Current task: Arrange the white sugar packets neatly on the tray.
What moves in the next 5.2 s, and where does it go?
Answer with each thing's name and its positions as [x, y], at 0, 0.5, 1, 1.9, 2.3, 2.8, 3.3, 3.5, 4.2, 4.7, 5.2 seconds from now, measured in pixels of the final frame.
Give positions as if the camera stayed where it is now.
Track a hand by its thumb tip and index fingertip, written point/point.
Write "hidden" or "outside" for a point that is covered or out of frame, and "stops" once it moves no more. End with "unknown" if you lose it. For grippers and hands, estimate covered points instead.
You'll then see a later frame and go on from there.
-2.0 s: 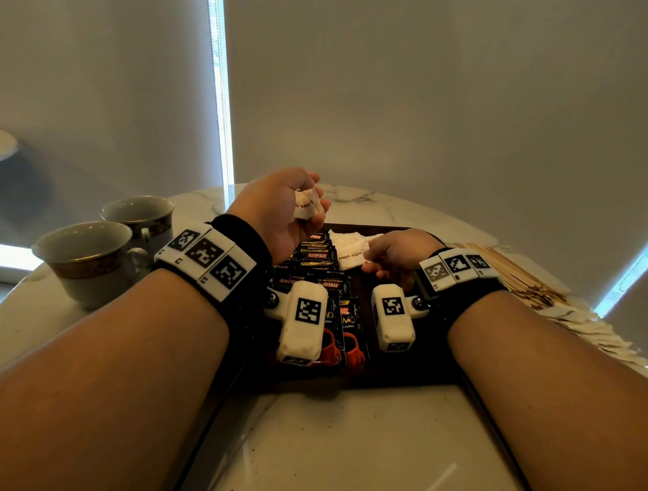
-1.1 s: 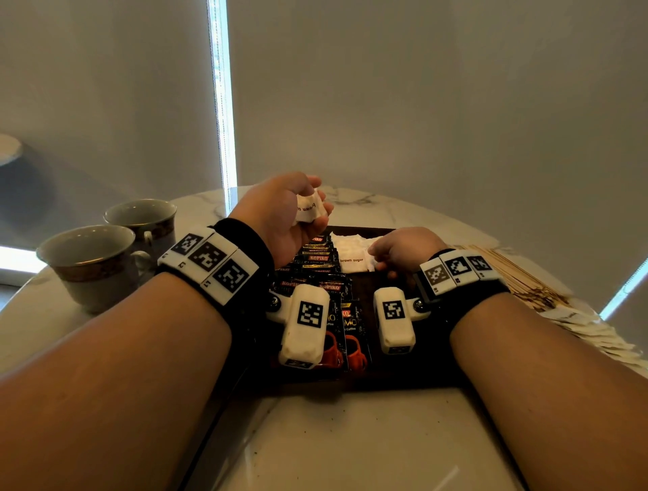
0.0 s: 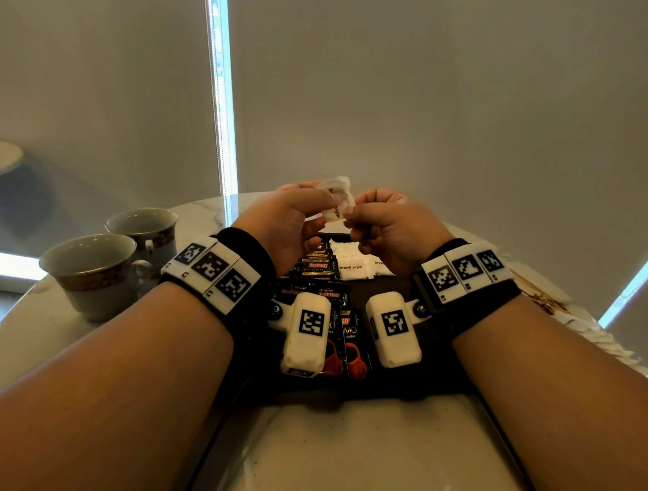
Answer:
white sugar packet: [337, 198] [339, 212] [364, 207] [390, 261] [387, 263] [391, 269] stops
bunch of white sugar packets: [597, 339] [597, 339] [597, 339] [597, 339] [597, 339] [597, 339] [597, 339] [597, 339] [597, 339] [591, 352] [579, 349]
left hand: [333, 200]/[334, 191] [330, 195]/[333, 202] [315, 195]/[322, 192] [296, 218]/[312, 182] [296, 219]/[314, 182] [296, 218]/[312, 180] [314, 218]/[331, 183] [329, 205]/[347, 175] [371, 219]/[392, 195] [373, 225]/[396, 199] [379, 227]/[403, 204]
right hand: [346, 215]/[351, 209] [352, 208]/[356, 200] [375, 203]/[371, 201] [398, 256]/[398, 261] [397, 258]/[399, 265] [398, 250]/[405, 252] [384, 227]/[384, 241] [390, 217]/[394, 225] [576, 382]/[566, 319] [606, 382]/[565, 324] [586, 358]/[577, 340]

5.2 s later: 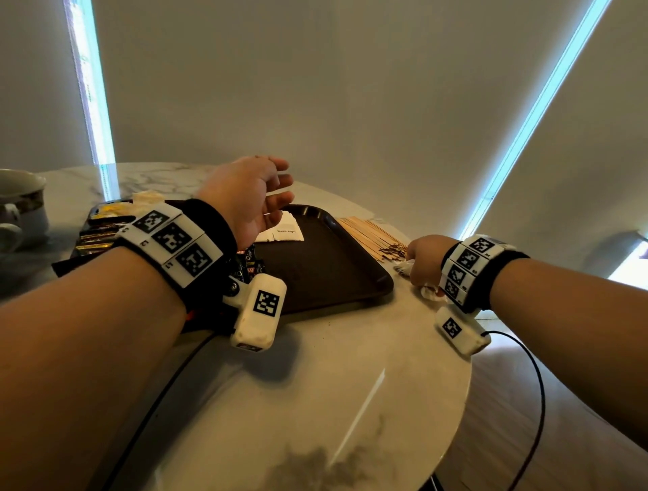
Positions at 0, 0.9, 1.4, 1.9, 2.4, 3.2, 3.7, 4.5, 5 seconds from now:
bunch of white sugar packets: [417, 276] [305, 193] [247, 186] [263, 210] [269, 210] [272, 205] stops
left hand: [271, 186]/[290, 167] [286, 150]/[299, 189] [251, 148]/[282, 175] [267, 192]/[291, 204] [276, 201]/[299, 198] [276, 182]/[305, 203] [268, 197]/[303, 202] [269, 185]/[304, 206] [280, 177]/[301, 200]
right hand: [419, 280]/[415, 270] [310, 201]/[298, 183] [243, 184]/[233, 160] [275, 203]/[272, 179] [258, 230]/[276, 185] [269, 197]/[260, 170] [265, 207]/[264, 186] [264, 226]/[254, 187] [265, 238]/[255, 185]

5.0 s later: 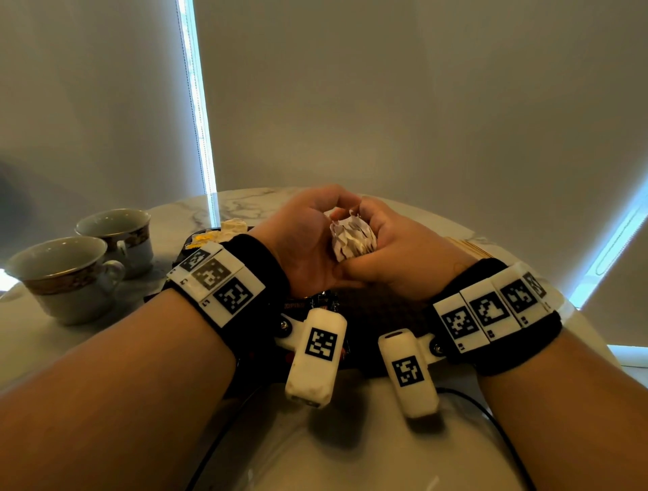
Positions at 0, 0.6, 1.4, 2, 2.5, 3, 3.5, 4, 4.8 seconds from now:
bunch of white sugar packets: [352, 237] [344, 223] [331, 225] [323, 221] [303, 204] stops
white sugar packet: hidden hidden [371, 201] [367, 200] [350, 247] [338, 256] [338, 257] stops
left hand: [358, 203]/[383, 227] [344, 209]/[369, 191] [353, 198]/[361, 206] [334, 193]/[339, 203] [309, 174]/[315, 183] stops
right hand: [340, 273]/[330, 213] [355, 206]/[377, 182] [373, 219]/[373, 196] [370, 213]/[361, 205] [359, 258]/[350, 257] [357, 263]/[345, 258] [356, 261]/[348, 252] [356, 259]/[346, 253] [352, 249]/[348, 254]

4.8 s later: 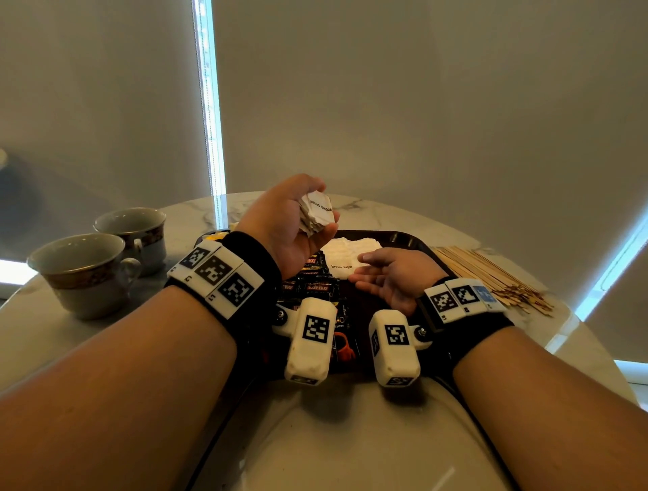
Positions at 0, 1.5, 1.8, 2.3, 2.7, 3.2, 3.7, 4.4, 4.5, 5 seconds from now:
bunch of white sugar packets: [316, 212] [339, 237] [334, 234] [325, 227] stops
white sugar packet: hidden [382, 218] [377, 212] [412, 229] [383, 260] [381, 260] [378, 260] [377, 264] stops
left hand: [323, 183]/[328, 192] [358, 211]/[361, 216] [350, 207]/[348, 209] [338, 198]/[334, 207] [336, 198]/[333, 206] [337, 199]/[334, 208] [337, 200]/[335, 211] [339, 198]/[336, 208] [337, 200]/[339, 208] [336, 210]/[346, 201]
right hand: [362, 256]/[357, 260] [378, 212]/[369, 204] [371, 224]/[368, 216] [414, 237]/[402, 237] [396, 265]/[381, 260] [395, 268]/[380, 260] [394, 264]/[382, 258] [390, 256]/[386, 255] [391, 254]/[388, 253] [385, 207]/[374, 223]

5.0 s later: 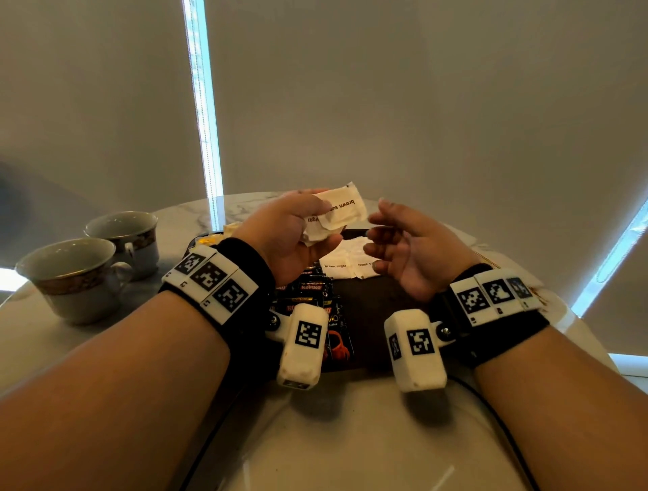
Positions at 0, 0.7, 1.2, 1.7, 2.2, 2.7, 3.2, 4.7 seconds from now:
bunch of white sugar packets: [317, 227] [330, 239] [326, 236] [314, 226] [315, 225] [316, 225] stops
white sugar packet: [341, 206] [368, 224] [362, 214] [355, 255] [344, 267] [343, 267] [340, 267] [341, 274]
left hand: [327, 209]/[337, 200] [356, 211]/[356, 217] [341, 207]/[344, 213] [323, 200]/[320, 209] [324, 199]/[321, 208] [325, 200]/[322, 209] [327, 201]/[323, 208] [338, 215]/[339, 200]
right hand: [376, 205]/[366, 222] [366, 216]/[362, 210] [361, 227]/[351, 218] [365, 265]/[354, 261] [362, 275]/[346, 269] [363, 275]/[351, 267] [362, 271]/[353, 265] [356, 223]/[352, 225]

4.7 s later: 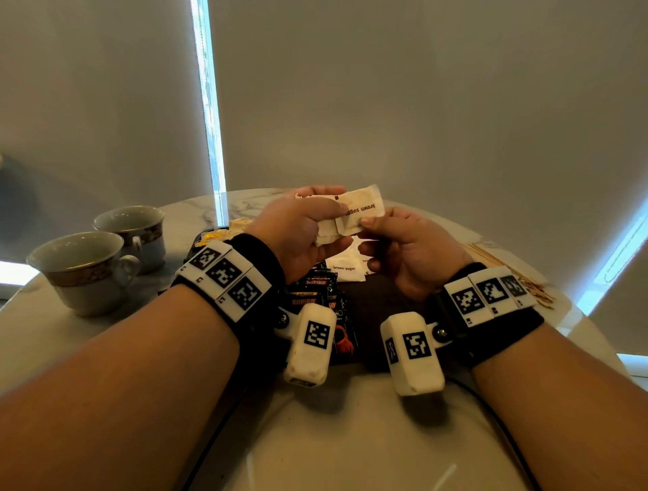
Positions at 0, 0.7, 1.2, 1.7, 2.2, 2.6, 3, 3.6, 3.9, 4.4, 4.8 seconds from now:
bunch of white sugar packets: [323, 225] [331, 231] [334, 231] [324, 222] [324, 221] [324, 221] [322, 219] [332, 234] [334, 236] [338, 239] [335, 233]
white sugar packet: [360, 209] [372, 223] [363, 219] [394, 232] [378, 262] [380, 263] [378, 264] stops
white sugar packet: hidden hidden hidden hidden hidden hidden hidden [348, 206] [356, 209] [372, 226] [366, 206]
left hand: [344, 210]/[345, 195] [359, 199]/[357, 211] [349, 208]/[349, 206] [332, 199]/[333, 197] [333, 200]/[336, 198] [332, 199]/[335, 198] [322, 204]/[336, 196] [344, 207]/[344, 201] [350, 212]/[346, 208] [357, 213]/[360, 212] [348, 210]/[344, 203]
right hand: [361, 218]/[357, 220] [377, 214]/[360, 205] [370, 217]/[360, 212] [404, 236]/[394, 230] [397, 265]/[385, 256] [399, 267]/[388, 259] [395, 266]/[384, 258] [401, 191]/[387, 213] [370, 216]/[369, 215] [378, 205]/[371, 200] [372, 221]/[368, 218]

